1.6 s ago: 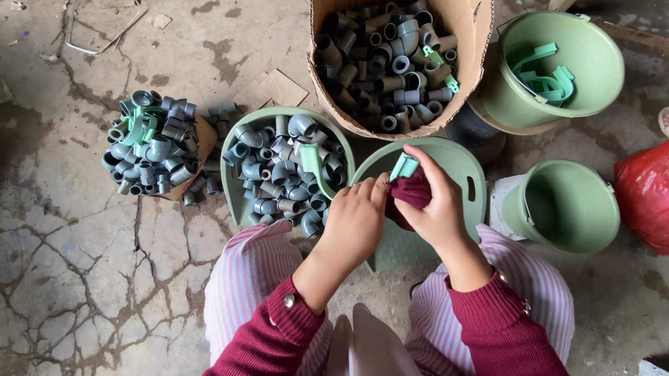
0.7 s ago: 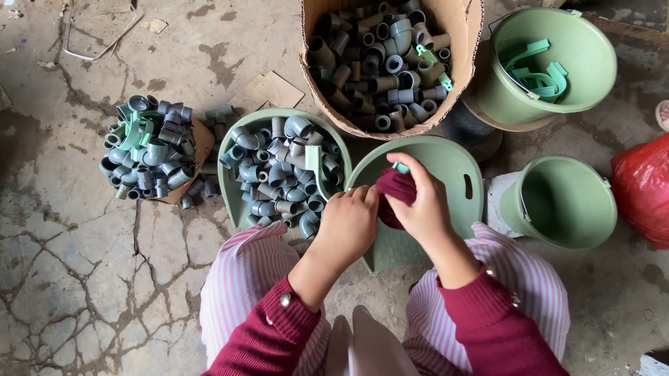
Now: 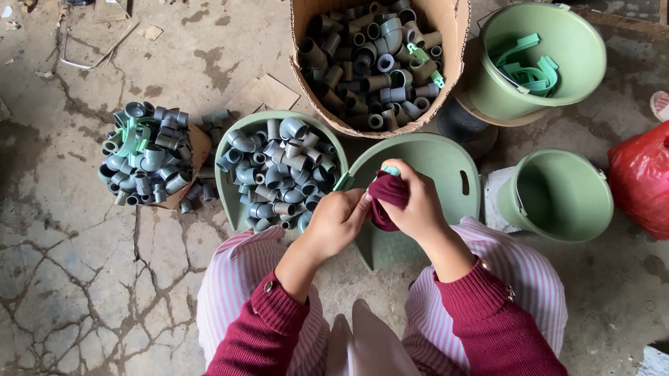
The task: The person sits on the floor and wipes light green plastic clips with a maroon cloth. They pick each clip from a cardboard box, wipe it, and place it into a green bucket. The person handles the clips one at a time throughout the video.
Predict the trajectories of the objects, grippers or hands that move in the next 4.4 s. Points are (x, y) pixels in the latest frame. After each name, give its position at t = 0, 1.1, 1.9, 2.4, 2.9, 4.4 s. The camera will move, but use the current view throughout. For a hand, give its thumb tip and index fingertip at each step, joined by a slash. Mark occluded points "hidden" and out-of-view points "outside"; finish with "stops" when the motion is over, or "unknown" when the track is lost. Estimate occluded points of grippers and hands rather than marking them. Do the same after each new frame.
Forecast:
maroon cloth: (388, 195) (382, 212) (380, 199) (396, 185) (439, 156) (418, 160)
light green curved plastic clip: (364, 189) (369, 189) (353, 225) (383, 202) (390, 196) (393, 178)
left hand: (370, 190)/(365, 220) (363, 182)/(363, 220) (364, 171)/(373, 195) (381, 198)/(381, 211) (381, 216)/(380, 232) (385, 211)/(378, 226)
right hand: (379, 187)/(381, 172) (372, 188)/(375, 175) (365, 183)/(365, 165) (386, 171)/(387, 157) (445, 142)/(441, 133) (407, 148)/(412, 142)

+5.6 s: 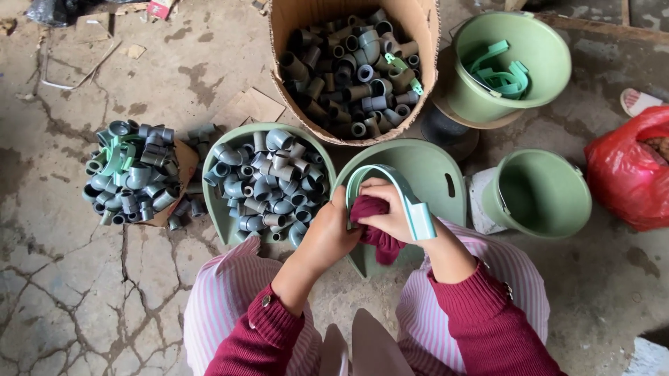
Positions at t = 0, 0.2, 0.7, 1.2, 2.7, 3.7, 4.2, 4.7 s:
maroon cloth: (376, 223) (371, 215) (368, 219) (360, 222) (388, 210) (380, 198) (406, 188) (387, 209)
light green curved plastic clip: (380, 170) (373, 156) (366, 151) (376, 185) (346, 192) (349, 192) (382, 206) (375, 199)
left hand: (362, 229)/(351, 199) (362, 219)/(349, 191) (358, 208)/(345, 198) (363, 228)/(358, 197) (336, 184)/(326, 215) (364, 205)/(359, 202) (371, 216)/(372, 215) (367, 219)/(365, 224)
right hand: (353, 222)/(352, 200) (356, 214)/(355, 190) (357, 223)/(348, 187) (343, 220)/(343, 189) (376, 195)/(367, 173) (380, 171)/(375, 151) (405, 153)/(393, 142) (385, 165)/(377, 170)

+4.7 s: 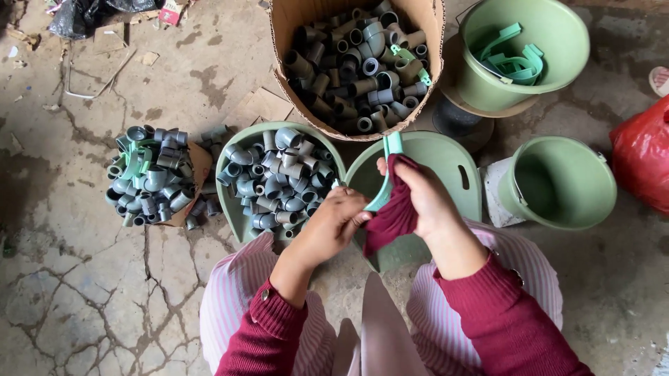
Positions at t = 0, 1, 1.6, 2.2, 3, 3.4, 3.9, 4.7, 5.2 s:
maroon cloth: (394, 207) (387, 214) (380, 221) (357, 179) (390, 225) (389, 229) (420, 179) (452, 126) (498, 72)
light green curved plastic clip: (380, 196) (373, 195) (363, 180) (347, 190) (364, 212) (362, 213) (266, 128) (464, 86) (519, 26)
left hand: (372, 217)/(370, 222) (376, 213)/(368, 219) (350, 192)/(355, 214) (352, 181)/(366, 205) (351, 213)/(342, 238) (351, 209)/(345, 234) (259, 165)/(267, 184) (368, 180)/(351, 155) (356, 172)/(348, 152)
right hand: (390, 162)/(383, 168) (383, 173)/(371, 176) (379, 167)/(396, 148) (383, 174)/(364, 152) (374, 176)/(372, 205) (375, 205)/(364, 184) (431, 135)/(412, 155) (482, 95)/(467, 108) (520, 55)/(510, 56)

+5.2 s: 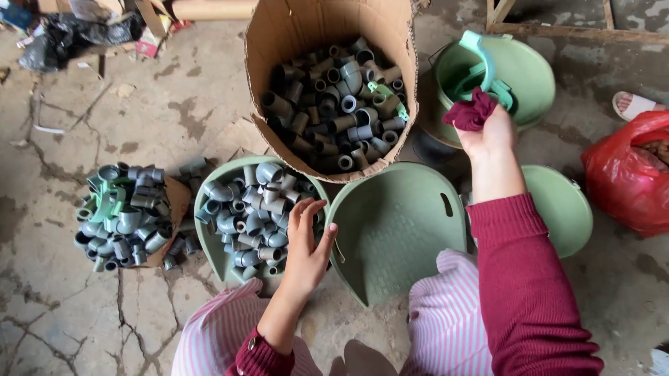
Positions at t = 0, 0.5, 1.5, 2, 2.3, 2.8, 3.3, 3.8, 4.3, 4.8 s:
maroon cloth: (470, 111) (369, 104) (359, 102) (385, 243) (398, 252) (381, 262) (362, 261) (370, 296) (364, 298) (346, 301)
light green curved plastic clip: (487, 68) (473, 100) stops
light green curved plastic clip: (389, 98) (395, 100) (326, 33) (328, 186) (328, 218) (320, 214) (301, 207) (310, 229) (325, 229) (300, 220)
left hand: (334, 222)/(325, 200) (309, 198)/(307, 182) (289, 199)/(293, 185) (302, 234)/(319, 229) (294, 247)/(309, 266) (275, 241)/(296, 271) (257, 226)/(281, 252) (271, 223)/(294, 255) (296, 221)/(306, 257) (278, 215)/(292, 244)
right hand: (489, 96)/(481, 96) (374, 84)/(379, 77) (375, 61)/(360, 75) (379, 208)/(384, 196) (378, 255)/(401, 209) (368, 259)/(355, 239) (342, 271)/(331, 246) (347, 294)/(328, 289) (342, 283)/(342, 271) (330, 299)/(316, 270)

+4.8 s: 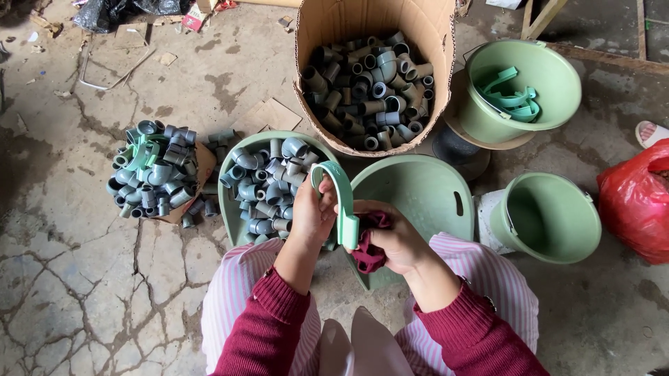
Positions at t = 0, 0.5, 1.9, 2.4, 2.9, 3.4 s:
maroon cloth: (370, 241) (389, 230) (384, 202) (393, 214) (395, 193) (386, 195)
light green curved plastic clip: (333, 172) (350, 191) (352, 199) (357, 207) (357, 209) (351, 209)
left hand: (314, 165)/(323, 193) (325, 172)/(332, 209) (351, 214)/(355, 220) (348, 213)/(347, 243) (378, 224)/(362, 227) (373, 220)/(365, 222)
right hand: (356, 238)/(345, 212) (357, 223)/(371, 237) (370, 187)/(376, 198) (372, 204)/(379, 208) (381, 183)/(389, 161) (381, 190)/(378, 170)

